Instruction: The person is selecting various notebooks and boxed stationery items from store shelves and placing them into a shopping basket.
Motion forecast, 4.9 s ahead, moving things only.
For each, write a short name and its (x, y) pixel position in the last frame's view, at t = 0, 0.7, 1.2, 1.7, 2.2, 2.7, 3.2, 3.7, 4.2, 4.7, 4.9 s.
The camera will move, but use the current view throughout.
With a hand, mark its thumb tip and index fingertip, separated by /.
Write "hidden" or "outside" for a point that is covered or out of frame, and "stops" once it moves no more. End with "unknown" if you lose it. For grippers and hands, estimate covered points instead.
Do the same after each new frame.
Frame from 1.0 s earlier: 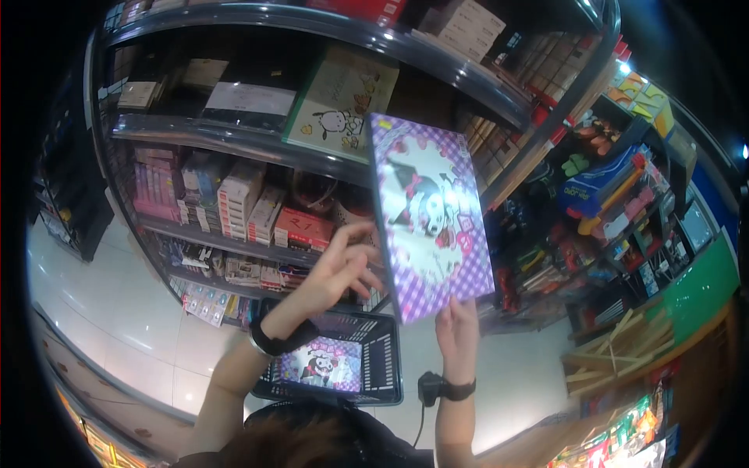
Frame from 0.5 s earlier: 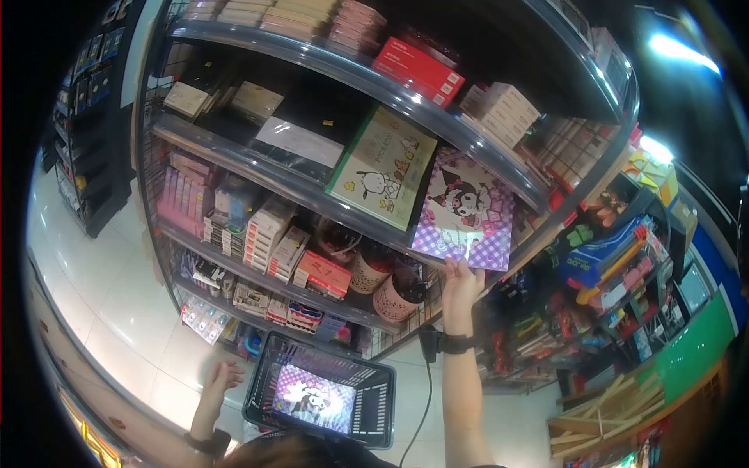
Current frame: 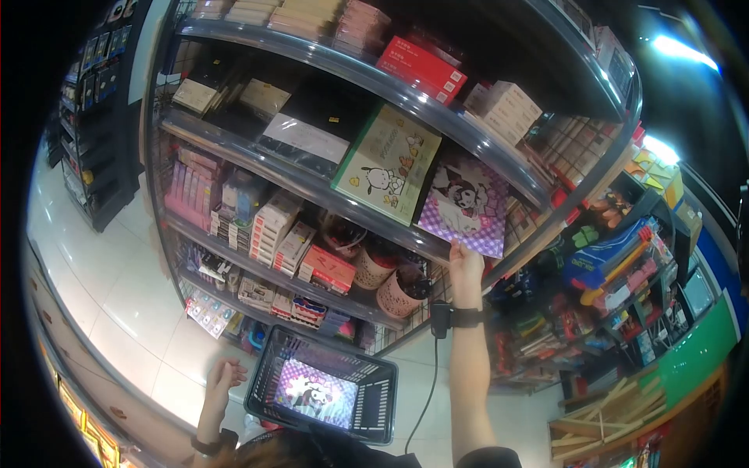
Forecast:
purple checkered cartoon notebook: (466, 204) (454, 183) (452, 184) (480, 202) (480, 202) (480, 202) (480, 202) (480, 202) (480, 202) (480, 202) hidden
purple checkered cartoon notebook: (316, 393) (316, 393) (316, 393) (316, 393) (316, 393) (320, 394) (334, 383) (378, 361) (481, 236) (467, 191) (457, 188)
left hand: (227, 362)/(237, 362) (215, 369)/(224, 373) (223, 379)/(231, 381) (229, 397)/(230, 395) (298, 383)/(290, 380) (292, 396)/(283, 399) (284, 389)/(283, 385) (299, 352)/(303, 329) (280, 362)/(280, 341) (243, 377)/(235, 359) (225, 385)/(216, 369)
right hand: (461, 241)/(464, 236) (447, 220)/(452, 232) (446, 220)/(457, 210) (428, 286)/(426, 280) (351, 396)/(348, 398) (347, 405)/(354, 408) (373, 399)/(372, 390) (422, 397)/(421, 390) (497, 290)/(495, 280) (472, 213)/(475, 212) (454, 214)/(446, 214)

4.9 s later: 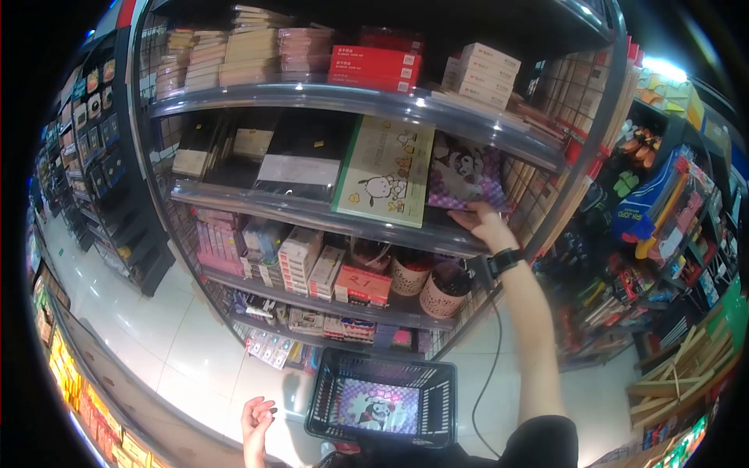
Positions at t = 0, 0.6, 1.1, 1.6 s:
left hand: (270, 413)/(262, 400) (279, 419)/(272, 399) (284, 417)/(278, 399) (352, 402)/(347, 400)
right hand: (469, 201)/(463, 203) (469, 221)/(479, 209) (474, 219)/(478, 212) (413, 400)/(410, 400)

